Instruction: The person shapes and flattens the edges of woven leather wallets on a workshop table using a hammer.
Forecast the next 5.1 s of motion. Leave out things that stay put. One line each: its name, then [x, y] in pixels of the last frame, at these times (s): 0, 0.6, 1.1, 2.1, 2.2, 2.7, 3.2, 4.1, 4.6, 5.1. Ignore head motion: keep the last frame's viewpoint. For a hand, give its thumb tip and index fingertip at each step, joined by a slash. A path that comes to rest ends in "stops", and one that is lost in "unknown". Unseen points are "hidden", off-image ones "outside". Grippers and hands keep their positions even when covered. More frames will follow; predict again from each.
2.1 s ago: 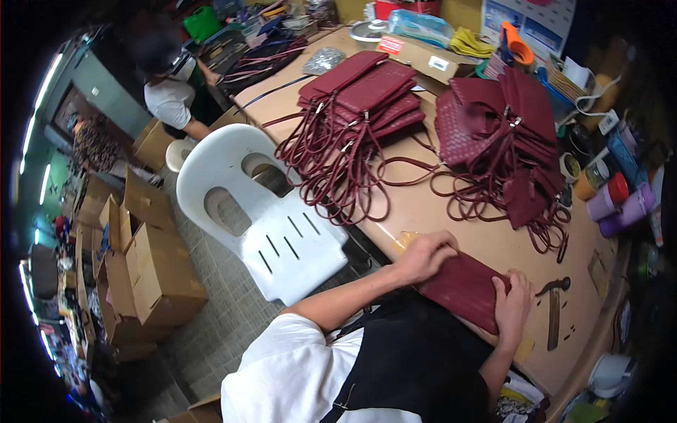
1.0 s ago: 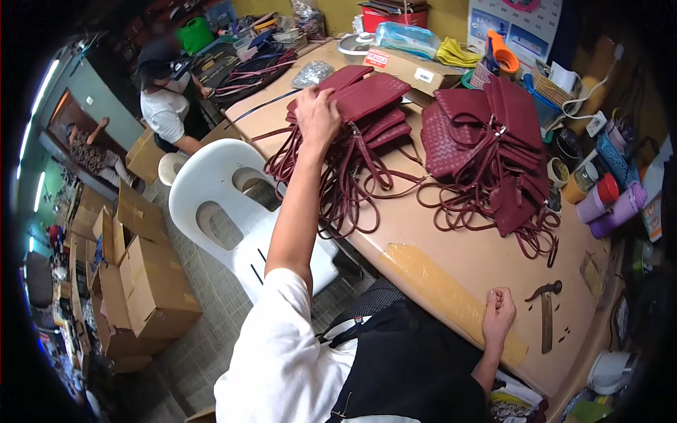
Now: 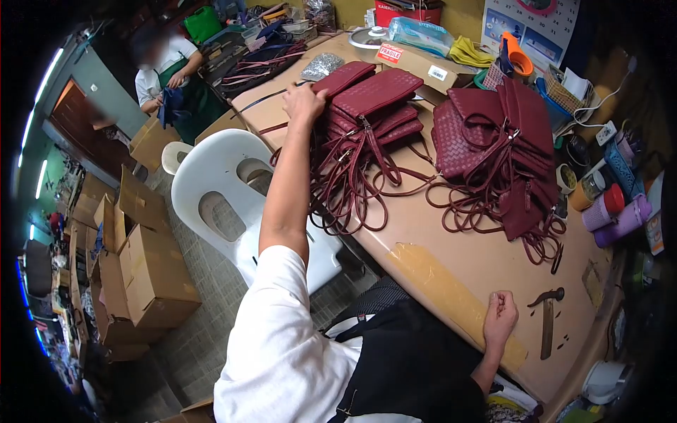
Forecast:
burgundy woven leather wallet: [525, 112] [525, 112] [530, 117] [481, 298] [481, 299] [484, 294] [481, 302] [475, 295] [472, 296] [489, 312]
wooden-handled hammer: [548, 319] [548, 319] [548, 319] [548, 319] [548, 319] [548, 319] [548, 319] [532, 315] [524, 323] [540, 305]
left hand: [328, 92]/[312, 85] [368, 117]/[348, 110] [532, 140]/[506, 114] [444, 301]/[449, 290] [446, 304]/[451, 289] [447, 292]/[455, 260] [459, 258]/[460, 258] [469, 333]/[491, 316] [466, 331]/[483, 320] [464, 328]/[489, 307]
right hand: [494, 295]/[495, 299] [495, 297]/[496, 301] [543, 319]/[557, 309] [494, 322]/[516, 302] [494, 324]/[516, 307] [484, 332]/[501, 311] [509, 310]/[515, 304] [532, 306]/[539, 297] [521, 313]/[527, 314] [537, 297]/[541, 295]

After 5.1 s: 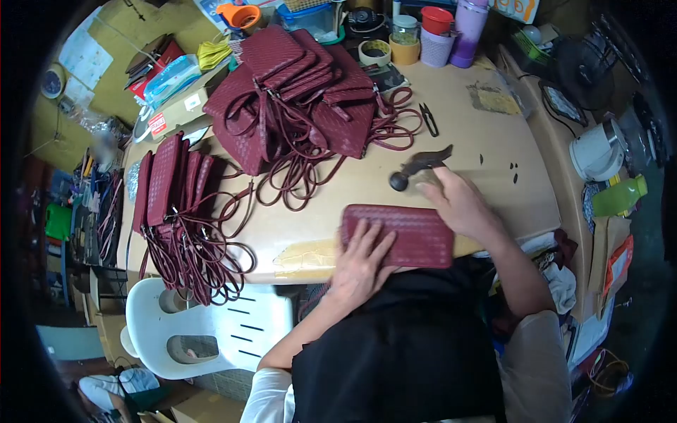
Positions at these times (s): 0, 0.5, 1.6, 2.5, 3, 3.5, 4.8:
burgundy woven leather wallet: [397, 236] [403, 238] [402, 232] [404, 231] [398, 244] [365, 226] [143, 184]
wooden-handled hammer: [436, 185] [374, 190] [434, 191] [476, 176] [469, 162] stops
left hand: [392, 267]/[393, 233] [396, 264]/[393, 233] [398, 259]/[395, 231] [370, 215]/[359, 195] [348, 217]/[351, 233] [295, 220]/[312, 218] [170, 184]/[151, 177]
right hand: [421, 185]/[429, 174] [359, 199]/[365, 186] [419, 195]/[429, 186] [464, 174]/[471, 154] [370, 227]/[383, 227] [401, 212]/[400, 198] [466, 179]/[467, 154]

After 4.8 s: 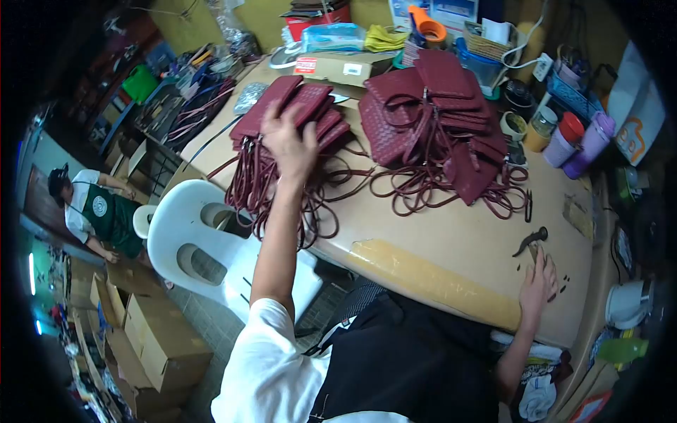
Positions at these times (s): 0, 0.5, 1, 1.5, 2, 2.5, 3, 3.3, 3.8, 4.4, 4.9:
burgundy woven leather wallet: [443, 74] [443, 72] [465, 256] [468, 256] [456, 273] [456, 281] [462, 273] [455, 272] [453, 272] [452, 271] [449, 293]
wooden-handled hammer: [537, 258] [537, 258] [537, 258] [537, 258] [537, 258] [537, 258] [537, 258] [530, 280] [530, 282] [533, 261] [530, 262]
left hand: [312, 122]/[300, 105] [443, 85]/[418, 79] [410, 267]/[422, 255] [421, 279]/[427, 256] [398, 273]/[399, 252] [422, 251]/[422, 249] [462, 289]/[480, 265] [469, 317]/[490, 286] [466, 319]/[489, 288] [425, 250]/[414, 232] [438, 254]/[432, 248]
right hand: [531, 269]/[542, 249] [534, 261]/[546, 240] [524, 273]/[529, 264] [487, 289]/[500, 273] [491, 303]/[500, 288] [499, 277]/[504, 269] [539, 250]/[552, 248] [532, 269]/[530, 266] [520, 278]/[530, 274] [528, 260]/[538, 246] [445, 260]/[443, 256]

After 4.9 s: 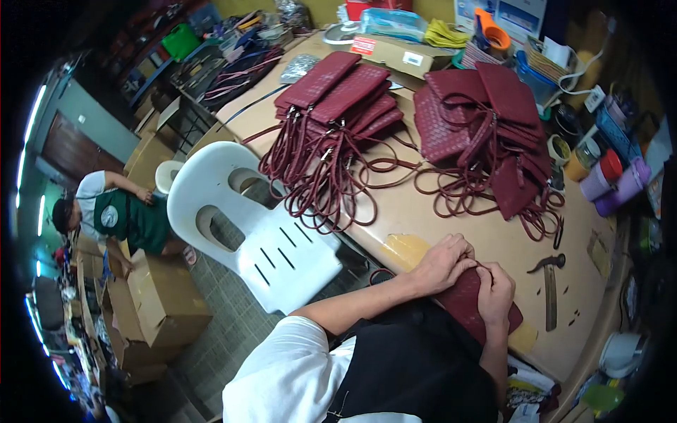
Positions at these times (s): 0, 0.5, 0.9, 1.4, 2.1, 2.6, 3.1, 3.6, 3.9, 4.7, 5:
burgundy woven leather wallet: [473, 304] [468, 316] [466, 320] [465, 319] [473, 310] [468, 309] [467, 310] [470, 311] [470, 309] [476, 301] [473, 299]
left hand: [473, 262]/[468, 255] [484, 281]/[478, 276] [482, 285]/[477, 281] [476, 288]/[473, 287] [469, 275]/[469, 275] [470, 276]/[473, 270] [468, 279]/[471, 278] [475, 275]/[473, 274] [476, 276]/[466, 279] [490, 259]/[485, 256] [492, 258]/[484, 263]
right hand: [478, 270]/[476, 266] [495, 275]/[491, 284] [488, 275]/[485, 289] [489, 279]/[490, 296] [480, 280]/[487, 270] [475, 277]/[484, 275] [471, 281]/[481, 283] [479, 276]/[478, 282] [483, 270]/[481, 281] [500, 251]/[498, 265] [499, 253]/[493, 266]

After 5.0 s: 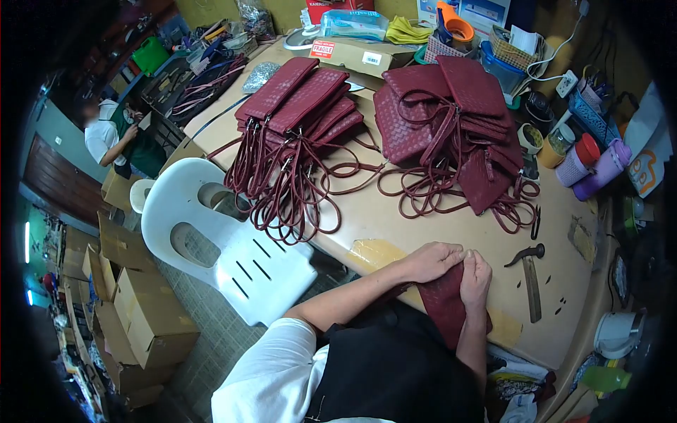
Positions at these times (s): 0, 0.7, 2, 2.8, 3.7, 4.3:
burgundy woven leather wallet: [447, 299] [445, 302] [458, 296] [458, 297] [450, 300] [450, 272]
wooden-handled hammer: [531, 280] [531, 280] [525, 256] [517, 262] [530, 279] [542, 283]
left hand: [464, 257]/[456, 261] [453, 261]/[451, 260] [467, 284]/[477, 260] [467, 283]/[476, 259] [470, 263]/[473, 242] [459, 292]/[476, 263]
right hand: [471, 250]/[466, 264] [467, 252]/[465, 266] [521, 256]/[524, 254] [508, 264]/[515, 258] [525, 276]/[531, 278] [538, 278]/[538, 278]

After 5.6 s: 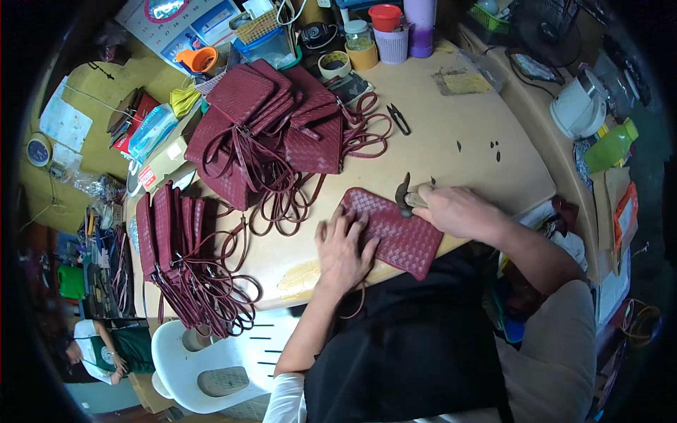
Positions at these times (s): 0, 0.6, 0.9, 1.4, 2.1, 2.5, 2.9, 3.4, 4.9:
burgundy woven leather wallet: [391, 232] [390, 233] [390, 232] [390, 234] [391, 235] [341, 218] [350, 237] [351, 238] [398, 226]
wooden-handled hammer: [426, 201] [378, 173] [370, 166] [366, 173] [439, 192] [460, 192] [454, 195] [431, 200] [390, 140]
left hand: [377, 242]/[365, 216] [374, 248]/[361, 219] [374, 248]/[361, 219] [374, 247]/[360, 219] [372, 245]/[353, 216] [306, 229]/[287, 225] [401, 279]/[396, 249] [396, 274]/[395, 241] [385, 243]/[370, 217]
right hand: [417, 210]/[427, 194] [363, 181]/[366, 165] [361, 173]/[368, 159] [357, 183]/[366, 166] [430, 206]/[440, 192] [452, 193]/[456, 193] [448, 197]/[451, 185] [422, 209]/[429, 196] [385, 159]/[391, 149]

